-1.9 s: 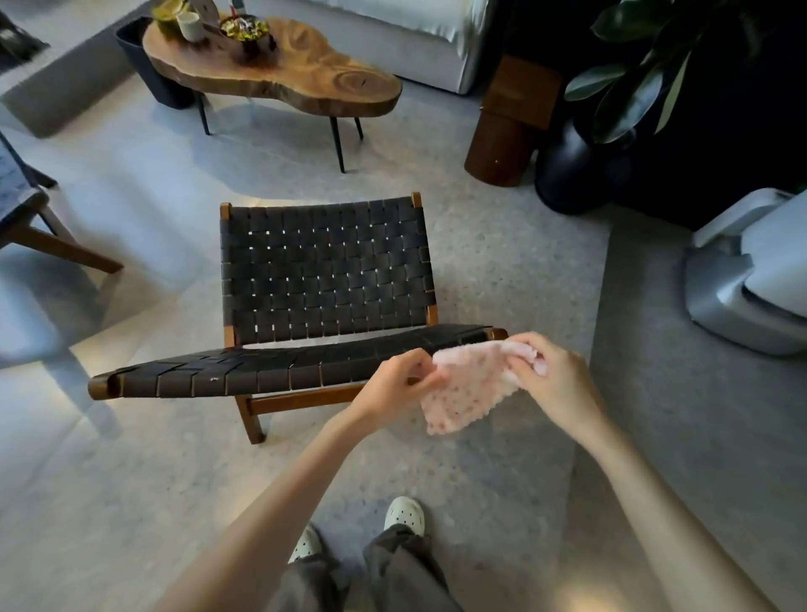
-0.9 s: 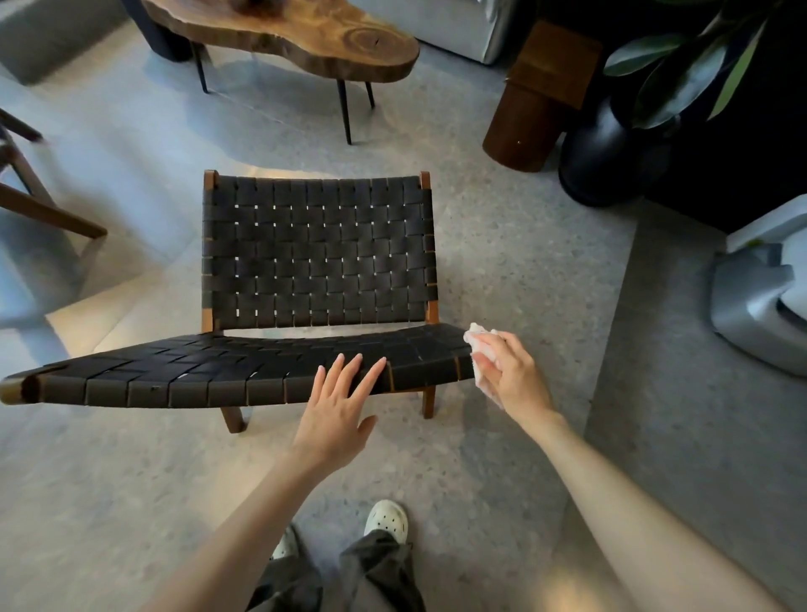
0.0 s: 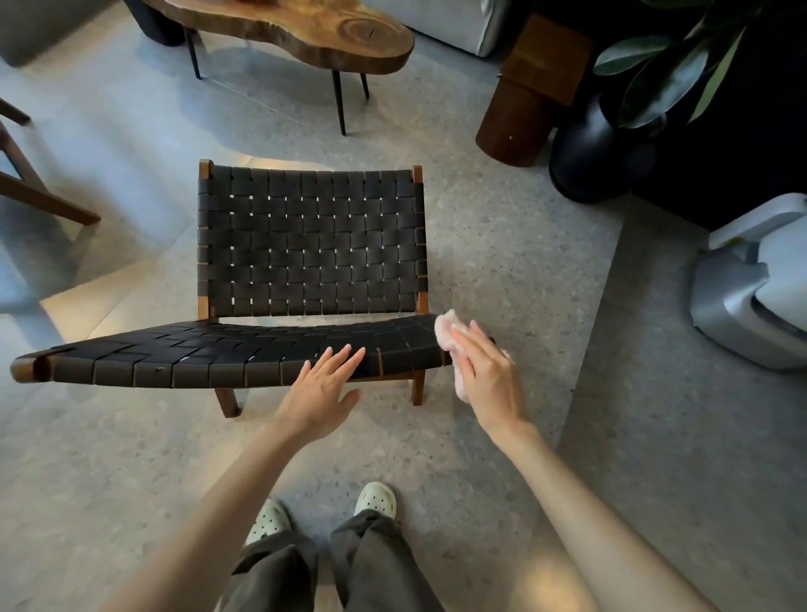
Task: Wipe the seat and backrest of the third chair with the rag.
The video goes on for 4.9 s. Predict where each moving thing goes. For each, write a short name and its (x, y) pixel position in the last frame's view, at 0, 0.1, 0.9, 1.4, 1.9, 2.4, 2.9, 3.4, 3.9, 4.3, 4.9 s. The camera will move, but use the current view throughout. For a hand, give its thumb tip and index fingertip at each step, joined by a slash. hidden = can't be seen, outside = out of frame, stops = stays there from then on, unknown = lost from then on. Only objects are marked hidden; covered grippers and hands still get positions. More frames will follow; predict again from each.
pink dotted rag: (451, 343) (459, 360) (378, 349) (168, 359) (222, 366) (210, 360) (89, 348) (147, 367) (65, 359) (192, 361) outside
left hand: (359, 382)/(361, 337) (342, 390)/(347, 345) (91, 396)/(92, 344) (2, 401)/(5, 345) (11, 404)/(11, 349) (6, 404)/(4, 348) outside/(7, 351) (45, 411)/(34, 353) (39, 429)/(21, 365) (55, 418)/(34, 360) outside
right hand: (458, 354)/(455, 324) (459, 354)/(464, 313) (369, 372)/(374, 345) (156, 394)/(148, 343) (222, 388)/(216, 345) (202, 396)/(195, 351) (93, 392)/(48, 340) (182, 384)/(142, 352) (90, 383)/(52, 343) (232, 383)/(185, 357) (16, 369)/outside

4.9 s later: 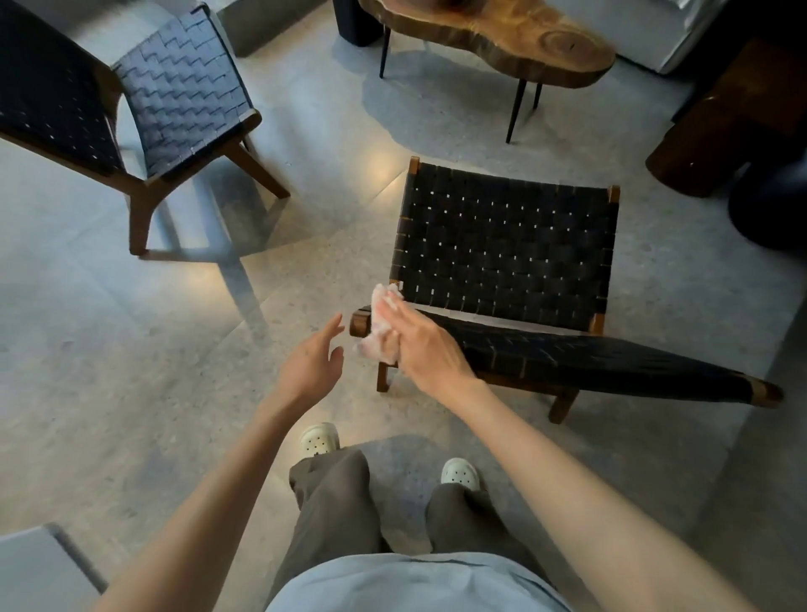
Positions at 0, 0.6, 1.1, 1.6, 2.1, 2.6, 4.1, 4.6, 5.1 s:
pink dotted rag: (381, 322) (362, 319) (339, 350) (220, 236) (158, 125) (130, 44) (139, 109) (150, 146) (175, 139)
left hand: (338, 344)/(338, 308) (276, 315)/(292, 289) (301, 325)/(320, 304) (227, 238)/(217, 227) (125, 107)/(115, 104) (90, 45)/(90, 53) (114, 116)/(127, 109) (153, 163)/(144, 165) (154, 160)/(142, 156)
right hand: (394, 327)/(380, 285) (356, 367)/(351, 325) (347, 318)/(350, 307) (228, 215)/(204, 185) (193, 120)/(214, 119) (156, 18)/(163, 25) (143, 108)/(141, 100) (160, 144)/(138, 140) (187, 134)/(168, 141)

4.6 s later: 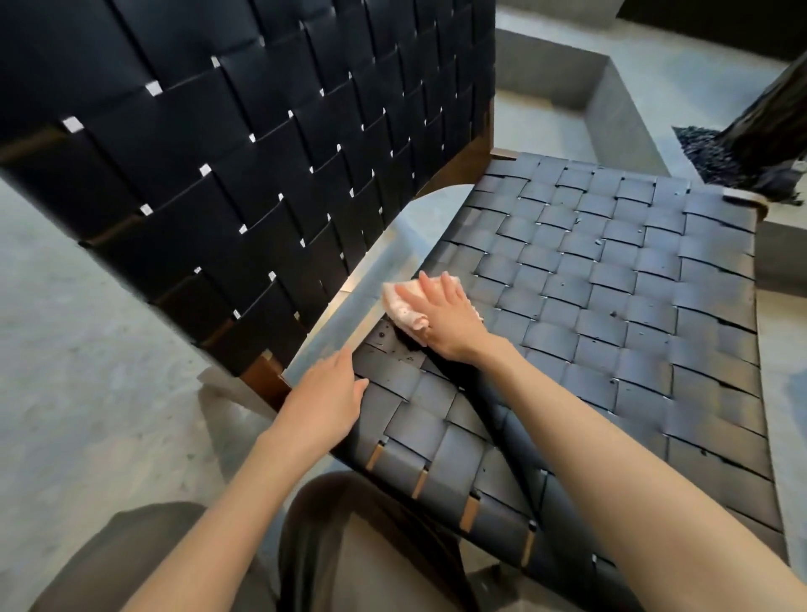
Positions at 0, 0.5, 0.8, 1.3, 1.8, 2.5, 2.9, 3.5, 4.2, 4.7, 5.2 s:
pink dotted rag: (409, 309) (464, 380) (448, 373) (380, 333) (365, 328) (389, 324) (349, 332) (410, 423) (398, 426) (352, 404) (336, 385)
left hand: (367, 372)/(353, 344) (374, 376)/(366, 333) (370, 387)/(351, 382) (369, 413)/(370, 367) (364, 459)/(359, 381) (355, 444)/(348, 383) (353, 447)/(342, 383) (335, 449)/(329, 394) (333, 448)/(321, 401) (336, 449)/(316, 402) (342, 453)/(319, 406)
right hand: (427, 323)/(404, 281) (499, 402)/(446, 366) (479, 388)/(439, 352) (377, 343)/(356, 314) (366, 331)/(351, 336) (410, 334)/(378, 309) (346, 345)/(317, 329) (414, 423)/(379, 428) (408, 428)/(356, 419) (359, 411)/(321, 387) (340, 398)/(313, 368)

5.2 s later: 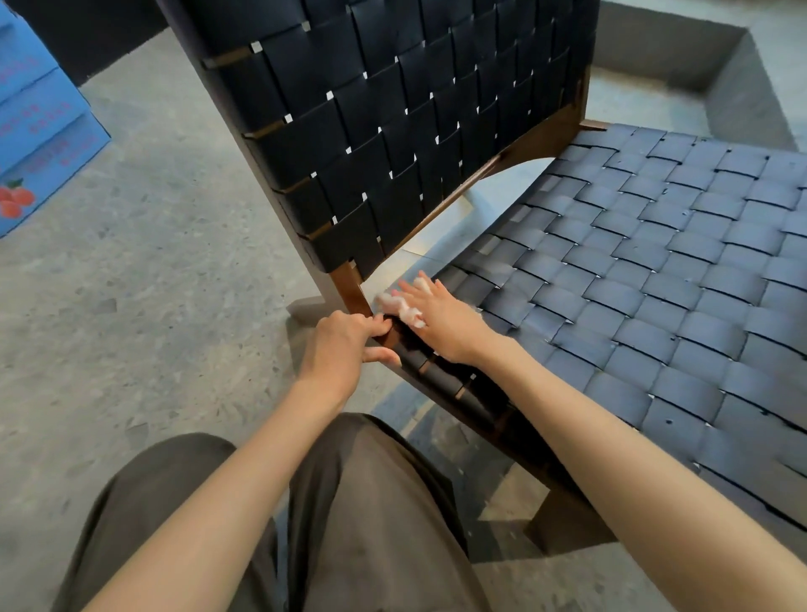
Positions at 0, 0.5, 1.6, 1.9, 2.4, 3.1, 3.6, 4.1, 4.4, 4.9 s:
pink dotted rag: (402, 307) (470, 301) (435, 303) (412, 355) (397, 319) (493, 389) (492, 369) (594, 386) (583, 319) (571, 308)
left hand: (401, 357)/(386, 320) (399, 349)/(387, 322) (388, 341)/(390, 311) (383, 340)/(389, 305) (383, 354)/(385, 324) (396, 351)/(387, 316) (440, 340)/(435, 304) (508, 346)/(499, 309) (504, 346)/(495, 305) (501, 344)/(496, 305)
right hand: (405, 317)/(385, 290) (481, 311)/(466, 274) (431, 310)/(429, 277) (435, 373)/(390, 326) (411, 332)/(380, 303) (510, 411)/(472, 346) (489, 401)/(508, 337) (616, 413)/(595, 342) (597, 339)/(593, 290) (593, 325)/(575, 281)

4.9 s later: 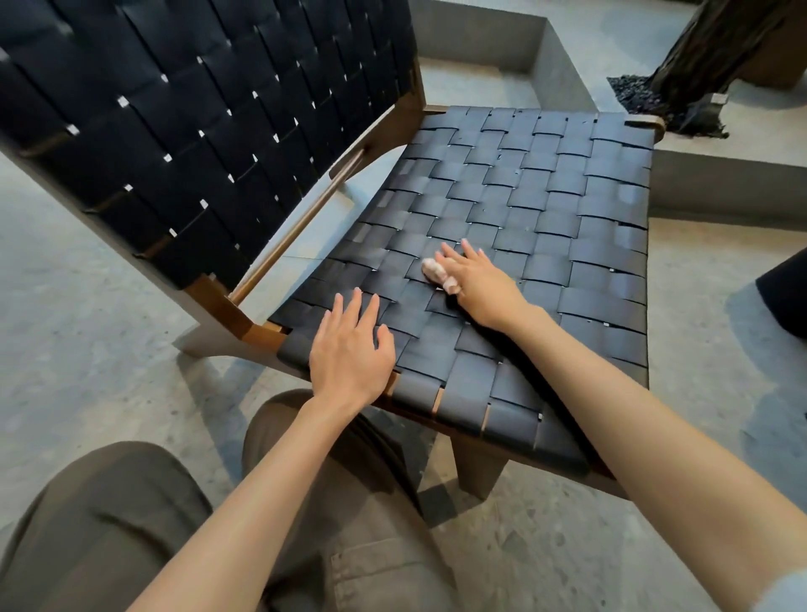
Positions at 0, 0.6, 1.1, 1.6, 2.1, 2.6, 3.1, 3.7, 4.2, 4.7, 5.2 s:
pink dotted rag: (440, 274) (438, 326) (435, 351) (449, 240) (404, 237) (349, 256) (335, 282) (349, 287) (385, 288) (449, 260) (515, 245)
left hand: (382, 320)/(371, 285) (381, 320)/(370, 286) (381, 320)/(372, 286) (377, 316)/(368, 284) (362, 307)/(335, 270) (318, 288)/(303, 268) (310, 290)/(301, 267) (315, 290)/(310, 268) (358, 294)/(358, 270) (356, 296)/(353, 271) (404, 298)/(404, 274)
right hand: (460, 284)/(439, 249) (469, 326)/(418, 307) (453, 348)/(420, 345) (460, 261)/(446, 214) (420, 247)/(404, 213) (372, 261)/(339, 228) (358, 282)/(316, 259) (376, 287)/(338, 263) (410, 295)/(384, 279) (463, 270)/(450, 245) (535, 256)/(520, 225)

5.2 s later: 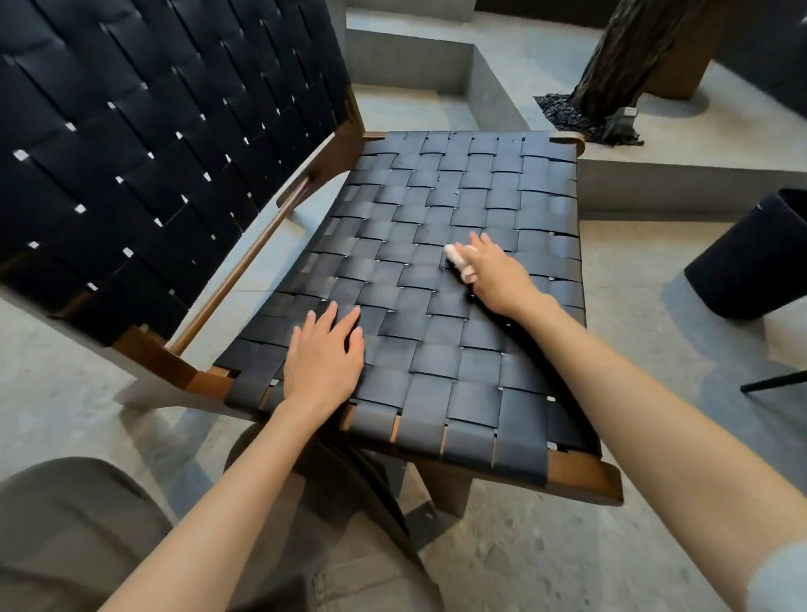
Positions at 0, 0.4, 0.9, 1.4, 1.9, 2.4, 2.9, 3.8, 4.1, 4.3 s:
pink dotted rag: (460, 262) (425, 329) (467, 371) (514, 333) (518, 291) (484, 359) (483, 277) (448, 248) (456, 242) (380, 240)
left hand: (355, 326)/(354, 301) (354, 329)/(354, 303) (354, 329)/(353, 303) (354, 328)/(353, 302) (355, 329)/(354, 303) (354, 329)/(353, 303) (354, 328)/(353, 301) (348, 320)/(345, 287) (344, 290)/(342, 260) (342, 286)/(340, 256)
right hand: (479, 272)/(462, 243) (452, 333)/(413, 304) (500, 372)/(446, 348) (517, 335)/(508, 300) (532, 294)/(514, 270) (491, 361)/(475, 329) (504, 292)/(486, 277) (469, 256)/(459, 228) (474, 251)/(465, 229) (397, 243)/(386, 222)

